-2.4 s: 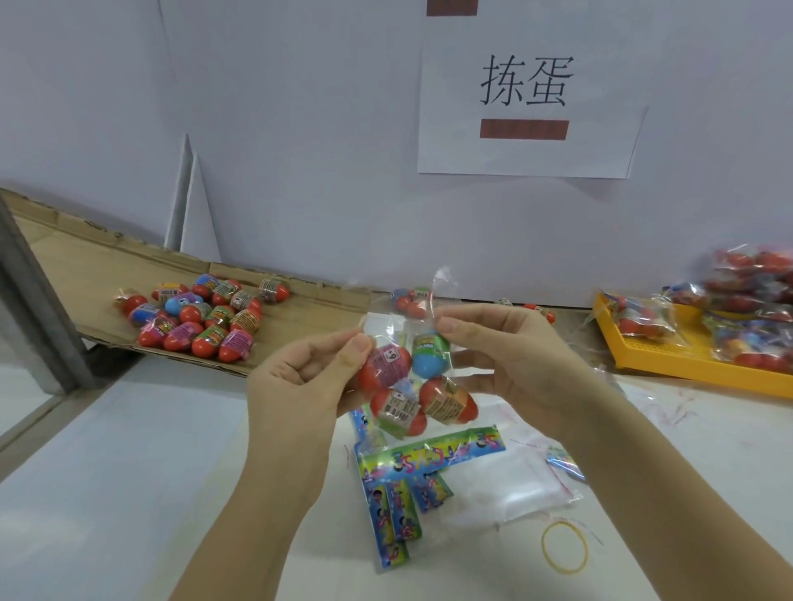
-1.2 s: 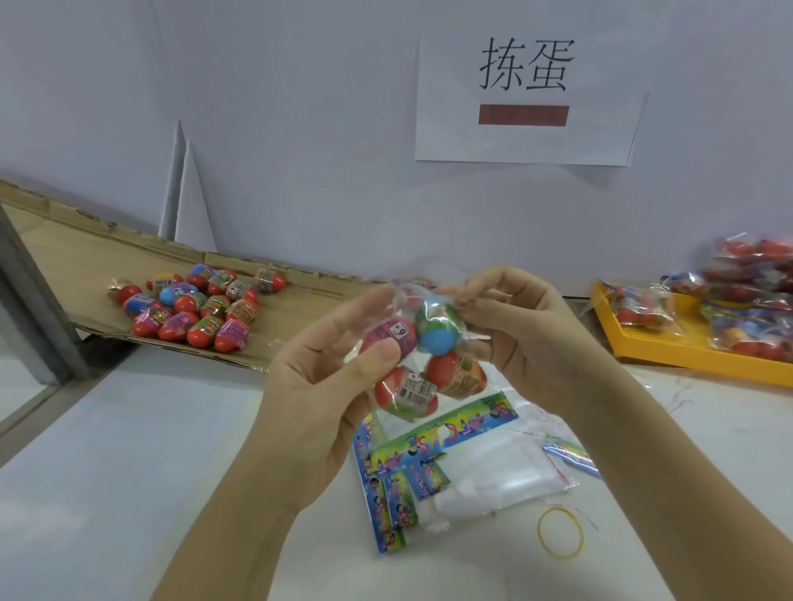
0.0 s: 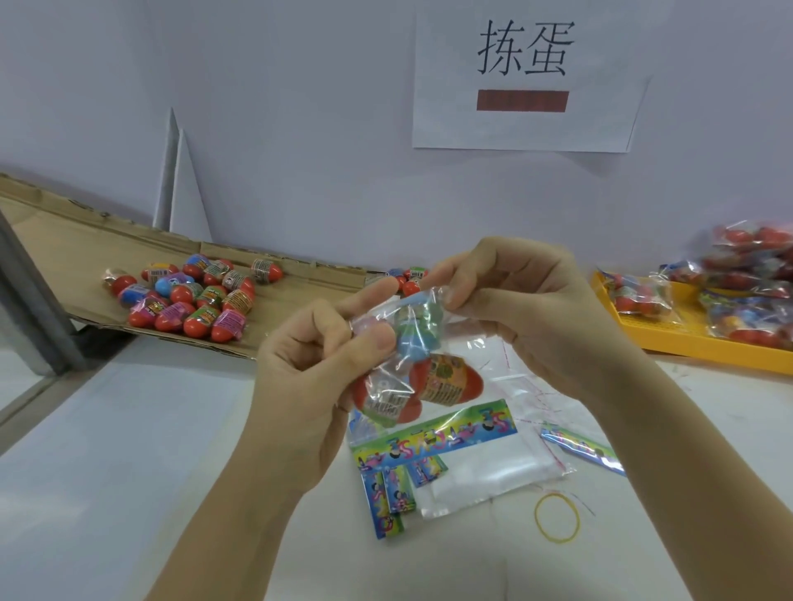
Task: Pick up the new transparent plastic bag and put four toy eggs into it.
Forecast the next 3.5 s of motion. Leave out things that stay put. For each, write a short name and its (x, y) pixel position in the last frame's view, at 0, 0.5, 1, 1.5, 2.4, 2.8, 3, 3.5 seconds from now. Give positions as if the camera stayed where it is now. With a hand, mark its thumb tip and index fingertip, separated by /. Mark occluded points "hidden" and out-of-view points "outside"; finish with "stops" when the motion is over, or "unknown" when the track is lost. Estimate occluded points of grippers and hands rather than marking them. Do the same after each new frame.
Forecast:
clear bag filled with four toy eggs: (419, 369) (424, 349) (422, 340) (426, 319) (405, 341) (395, 331) (403, 326) (409, 336)
left hand: (408, 354)/(345, 370) (390, 356)/(347, 343) (399, 369)/(367, 309) (352, 297)/(375, 311) (342, 293)/(356, 320) (331, 296)/(330, 331) (310, 297)/(320, 301) (376, 319)/(368, 295)
right hand: (443, 309)/(458, 315) (457, 304)/(490, 312) (453, 320)/(431, 295) (464, 342)/(440, 281) (420, 337)/(407, 297) (417, 336)/(441, 314) (433, 329)/(447, 301) (439, 311)/(416, 288)

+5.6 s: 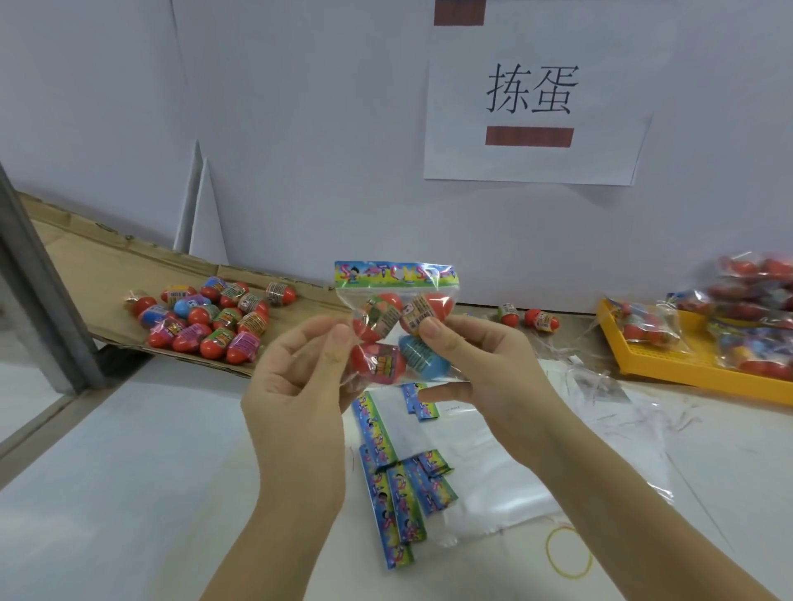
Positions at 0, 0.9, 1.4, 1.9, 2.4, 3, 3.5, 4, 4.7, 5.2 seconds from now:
clear bag filled with four toy eggs: (399, 327) (403, 325) (409, 328) (397, 332) (391, 328) (391, 326) (390, 331) (401, 335) (411, 333) (410, 339)
left hand: (348, 335)/(362, 327) (358, 342)/(383, 340) (364, 329)/(381, 335) (342, 325)/(364, 326) (383, 350)/(390, 340) (379, 346)/(389, 341) (374, 345)/(390, 335) (393, 352)/(392, 325) (374, 332)/(390, 319) (345, 329)/(362, 334)
right hand: (423, 330)/(405, 325) (435, 329)/(416, 316) (441, 331)/(422, 315) (427, 335)/(412, 316) (448, 312)/(431, 315) (445, 315)/(438, 307) (442, 314)/(448, 322) (469, 300)/(442, 308) (447, 314)/(422, 319) (449, 319)/(427, 319)

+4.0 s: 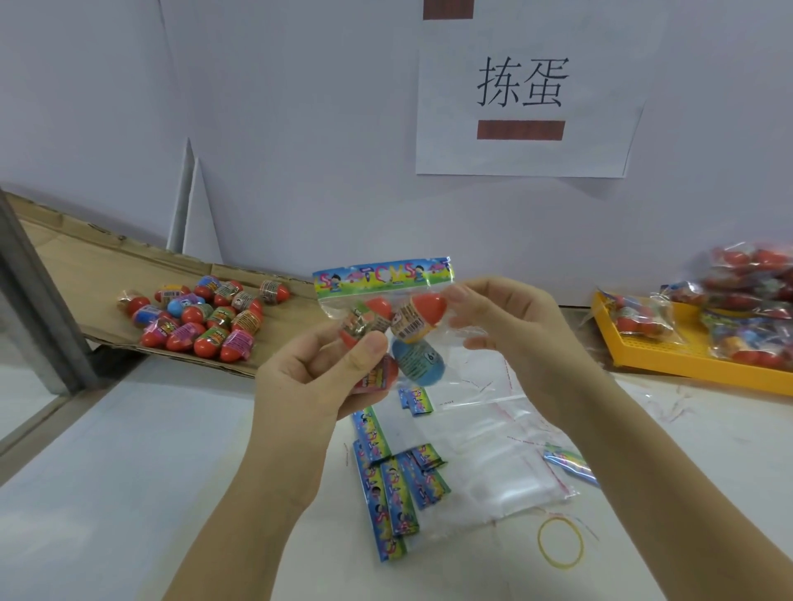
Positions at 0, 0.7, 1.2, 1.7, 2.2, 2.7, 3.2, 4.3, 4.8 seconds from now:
clear bag filled with four toy eggs: (389, 330) (399, 328) (399, 334) (420, 308) (418, 308) (413, 311) (407, 320) (410, 378) (411, 368)
left hand: (380, 347)/(380, 319) (361, 326)/(378, 314) (335, 324)/(352, 329) (363, 342)/(353, 343) (358, 336)/(358, 321) (356, 337)/(371, 332) (339, 333)/(356, 339) (406, 356)/(410, 342) (393, 346)/(400, 327)
right hand: (456, 293)/(431, 302) (434, 308)/(411, 314) (435, 313)/(415, 313) (454, 289)/(431, 295) (447, 301)/(434, 290) (445, 302)/(432, 291) (439, 310)/(422, 301) (414, 316)/(417, 339) (421, 302)/(425, 330)

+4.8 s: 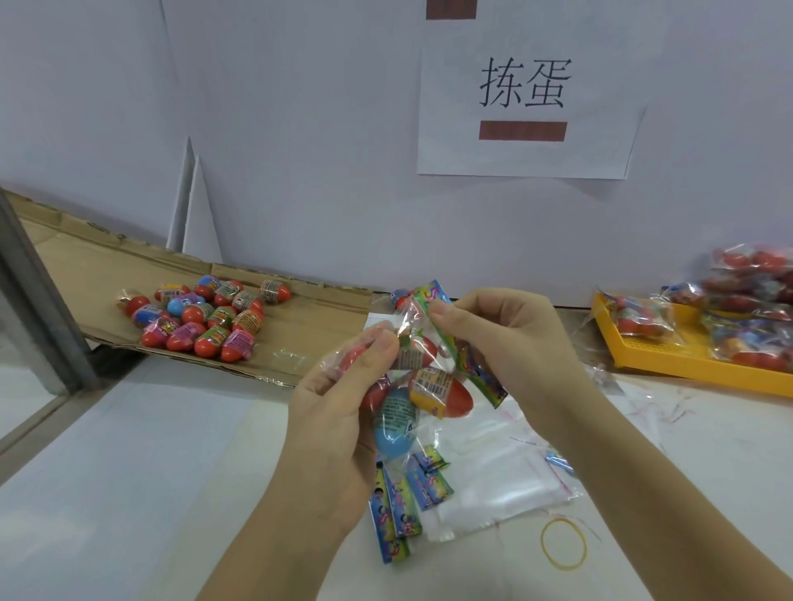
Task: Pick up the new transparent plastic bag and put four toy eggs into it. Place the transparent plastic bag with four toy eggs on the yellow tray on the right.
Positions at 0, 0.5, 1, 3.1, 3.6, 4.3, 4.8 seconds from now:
clear bag filled with four toy eggs: (415, 369) (384, 347) (409, 319) hidden hidden outside outside
clear plastic bag with colorful header: hidden hidden hidden hidden hidden (467, 392) (463, 418)
left hand: (398, 347)/(404, 328) (386, 353)/(393, 329) (394, 367)/(398, 337) unknown
right hand: (426, 303)/(429, 331) (428, 321)/(426, 331) (455, 303)/(450, 307) unknown

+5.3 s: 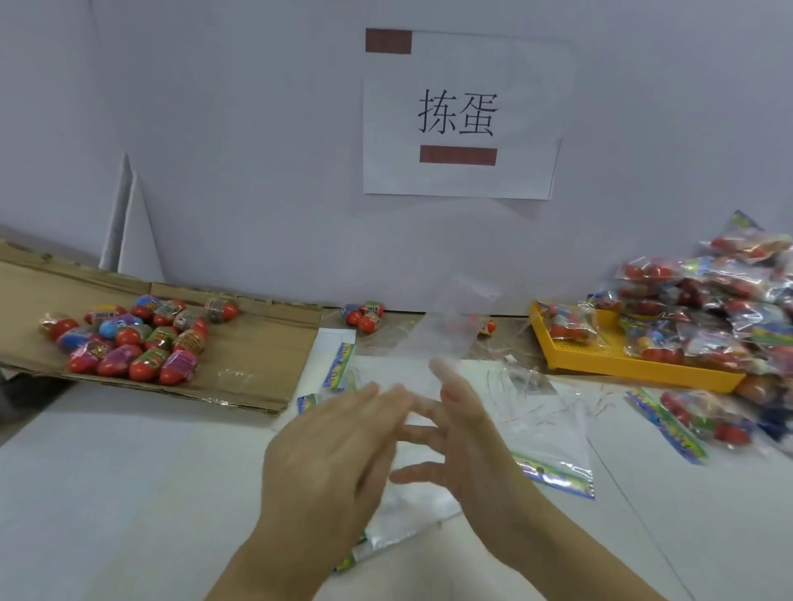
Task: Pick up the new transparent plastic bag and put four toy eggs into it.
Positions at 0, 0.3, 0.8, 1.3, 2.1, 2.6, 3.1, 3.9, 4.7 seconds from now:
clear plastic bag with colorful header: (415, 390) (411, 475) (416, 473) (388, 464) (217, 338) (248, 364) (275, 386) (332, 407) (337, 395)
red toy egg with pink wrapper: (88, 356) (88, 356) (88, 356) (88, 356) (88, 356) (172, 305) (266, 248) (341, 318) (358, 307)
left hand: (397, 425)/(412, 399) (383, 438)/(394, 402) (395, 412)/(397, 415) (398, 412)/(394, 399) (213, 323)/(234, 306) unknown
right hand: (426, 395)/(420, 355) (438, 392)/(412, 385) (424, 418)/(423, 370) (420, 415)/(411, 408) (295, 311)/(279, 308) unknown

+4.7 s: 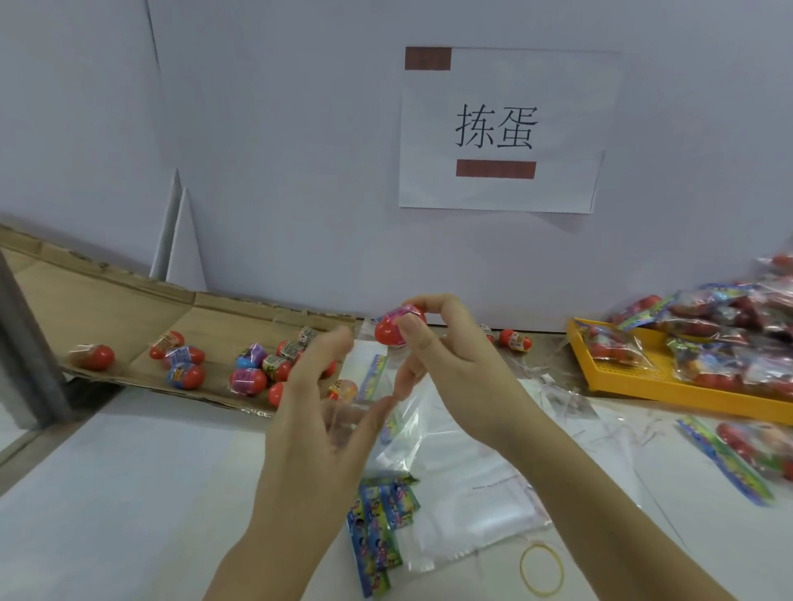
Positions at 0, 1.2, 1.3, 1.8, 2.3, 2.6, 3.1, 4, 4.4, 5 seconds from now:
clear plastic bag with colorful header: (378, 415) (397, 450) (380, 434) (376, 407) (375, 403) (372, 407) (359, 457) (380, 446) (389, 453) (382, 440)
red toy egg with pink wrapper: (399, 326) (401, 324) (401, 329) (383, 365) (372, 384) (358, 392) (356, 427) (373, 421) (369, 435) (370, 416)
left hand: (398, 404)/(347, 325) (388, 410)/(377, 365) (387, 406)/(378, 366) (389, 401)/(381, 359) (403, 413)/(389, 349) (392, 402)/(375, 354) (344, 366)/(380, 384) (401, 435)/(404, 420) (399, 416)/(407, 401) (411, 440)/(413, 417)
right hand: (400, 315)/(395, 312) (410, 323)/(400, 311) (408, 322)/(400, 314) (378, 359)/(368, 344) (374, 360)/(382, 366) (367, 357)/(363, 378) (373, 427)/(373, 411) (395, 389)/(381, 403) (383, 401)/(372, 412) (389, 391)/(376, 403)

